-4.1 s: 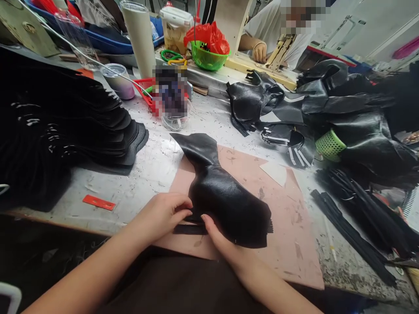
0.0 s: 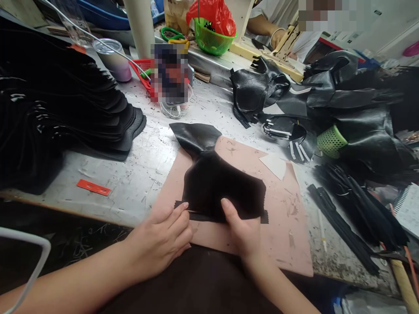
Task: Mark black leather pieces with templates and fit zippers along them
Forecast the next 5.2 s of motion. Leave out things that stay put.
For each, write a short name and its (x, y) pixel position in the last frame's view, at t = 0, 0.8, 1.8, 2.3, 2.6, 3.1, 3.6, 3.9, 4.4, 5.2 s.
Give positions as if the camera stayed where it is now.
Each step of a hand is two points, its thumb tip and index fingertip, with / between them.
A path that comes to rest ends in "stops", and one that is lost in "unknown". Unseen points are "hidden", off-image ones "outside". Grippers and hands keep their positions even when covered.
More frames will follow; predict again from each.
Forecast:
black leather boot upper: (217, 177) (217, 178) (216, 178) (213, 175) (216, 174) (218, 174) (209, 179) (210, 180) (210, 178) (205, 177)
black zipper half: (206, 214) (212, 214) (217, 214) (218, 213) (222, 212) (219, 214) (179, 202) stops
black zipper half: (206, 218) (210, 218) (216, 218) (217, 216) (223, 216) (218, 219) (171, 206) (173, 205) (172, 206) (173, 202)
left hand: (188, 237)/(188, 225) (194, 234)/(190, 227) (208, 234)/(202, 229) (207, 229)/(208, 224) (210, 217)/(218, 210) (203, 229)/(208, 222) (204, 201)/(200, 189) (206, 204)/(200, 191) (206, 203)/(201, 197) (215, 205)/(207, 200)
right hand: (226, 199)/(228, 187) (230, 212)/(230, 204) (233, 208)/(230, 194) (231, 200)/(230, 193) (232, 202)/(230, 191) (233, 203)/(231, 191) (220, 212)/(217, 197) (222, 212)/(219, 195) (219, 212)/(217, 191) (224, 209)/(216, 204)

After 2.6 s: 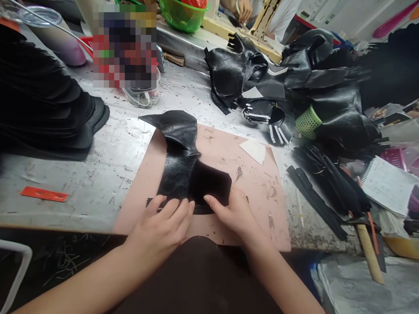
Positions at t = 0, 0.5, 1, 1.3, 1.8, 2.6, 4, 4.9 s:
black leather boot upper: (190, 167) (191, 168) (177, 174) (179, 175) (178, 173) (172, 172) (172, 171) (169, 167)
black zipper half: (198, 207) (193, 210) (142, 204) (146, 203) (144, 202) (145, 202) (147, 200) (147, 190)
black zipper half: (200, 211) (193, 215) (133, 209) (137, 207) (134, 209) (135, 205) (142, 205) (144, 196)
left hand: (184, 214)/(194, 205) (174, 229)/(182, 220) (168, 200)/(169, 186) (173, 202)/(171, 189) (171, 202)/(171, 195) (184, 201)/(179, 197) (195, 207)/(189, 209) (191, 200)/(183, 193)
right hand: (209, 195)/(207, 185) (207, 196)/(206, 184) (188, 209)/(189, 192) (193, 208)/(192, 190) (190, 208)/(188, 186) (195, 204)/(188, 200) (195, 205)/(197, 205) (199, 213)/(199, 211)

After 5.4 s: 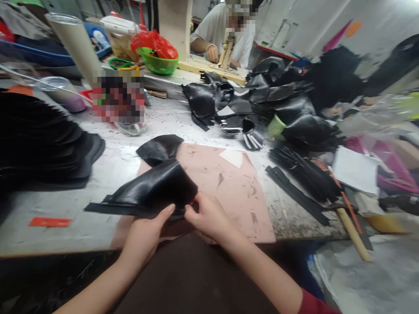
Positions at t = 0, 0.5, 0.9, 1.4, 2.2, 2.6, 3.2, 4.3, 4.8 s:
black leather boot upper: (160, 181) (178, 176) (177, 179) (176, 180) (177, 181) stops
black zipper half: (141, 208) (189, 207) (186, 207) (186, 208) (187, 208) (187, 208) (187, 208) (191, 208) (212, 233)
black zipper half: (137, 213) (185, 213) (166, 219) (160, 224) (163, 225) (163, 225) (163, 224) (168, 224) (193, 216)
thin silver marking pen: (282, 201) (283, 198) (310, 187) (226, 198) (221, 202) (221, 204) (223, 207) (258, 215) (272, 184)
left hand: (173, 202)/(173, 208) (179, 240)/(201, 239) (197, 230)/(202, 233) (195, 229)/(197, 230) (197, 229)/(196, 231) (199, 227)/(198, 229) (197, 229)/(196, 233) (197, 228)/(197, 234) (159, 201)/(152, 194)
right hand: (188, 206)/(187, 207) (273, 197)/(279, 196) (276, 191)/(281, 192) (213, 208)/(207, 211) (212, 210)/(206, 214) (212, 210)/(207, 215) (213, 210)/(207, 215) (246, 208)/(239, 216) (229, 202)/(229, 192)

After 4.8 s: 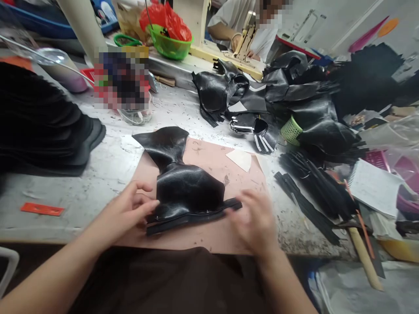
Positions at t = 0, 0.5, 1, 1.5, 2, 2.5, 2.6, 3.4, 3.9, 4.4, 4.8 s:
black leather boot upper: (182, 179) (170, 209) (170, 209) (172, 206) (172, 231) (175, 249) (169, 243) stops
black zipper half: (193, 215) (193, 215) (193, 215) (201, 211) (208, 207) (216, 204) (218, 202) (214, 199) (214, 197) (214, 192) (220, 194)
black zipper half: (193, 221) (308, 210) (116, 146) (112, 164) (119, 144) (168, 163) (169, 168) (176, 177) (175, 178) (174, 172) (178, 174)
left hand: (157, 201)/(151, 191) (130, 236)/(121, 230) (76, 177)/(73, 175) (79, 189)/(79, 183) (87, 154)/(96, 152) (158, 192)/(153, 185) (156, 199)/(149, 192) (143, 216)/(143, 203) (141, 219)/(143, 205) (145, 218)/(140, 207) (147, 227)/(148, 230)
right hand: (235, 210)/(235, 199) (346, 173)/(348, 170) (151, 130)/(144, 126) (136, 159)/(131, 159) (154, 193)/(151, 205) (158, 240)/(150, 238) (162, 233)/(158, 230) (154, 221)/(156, 229) (156, 218)/(161, 228) (159, 219)/(164, 225) (160, 225)/(165, 231)

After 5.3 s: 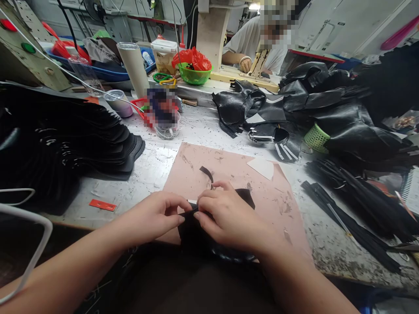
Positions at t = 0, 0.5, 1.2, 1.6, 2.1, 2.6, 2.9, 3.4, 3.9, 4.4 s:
black leather boot upper: (200, 237) (201, 237) (201, 244) (208, 239) (213, 235) (212, 236) (211, 237) (210, 235) (209, 235) (210, 232)
black zipper half: (208, 175) (219, 176) (212, 182) (204, 206) (212, 196) (220, 188) (217, 188) (220, 184) (217, 187) (220, 183)
left hand: (185, 219)/(193, 219) (186, 218)/(189, 227) (193, 219)/(194, 228) (196, 219)/(196, 223) (201, 216)/(195, 222) (203, 212)/(197, 216) (202, 212)/(209, 211) (203, 207)/(204, 207) (207, 208)/(208, 212) (204, 203)/(206, 206)
right hand: (197, 213)/(200, 221) (208, 215)/(213, 222) (206, 216)/(205, 221) (215, 210)/(218, 218) (214, 208)/(214, 215) (217, 208)/(222, 215) (217, 207)/(221, 215) (217, 208)/(219, 216) (213, 208)/(212, 211) (219, 203)/(225, 209)

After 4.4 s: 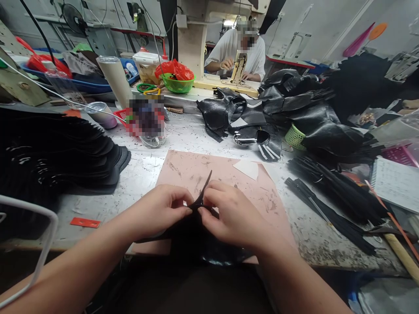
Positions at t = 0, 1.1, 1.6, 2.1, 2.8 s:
black zipper half: (204, 189) (195, 188) (200, 188) (199, 191) (203, 190)
right hand: (204, 210)/(209, 215) (201, 208)/(201, 214) (201, 205)/(205, 211) (201, 203)/(202, 207) (199, 202)/(201, 201)

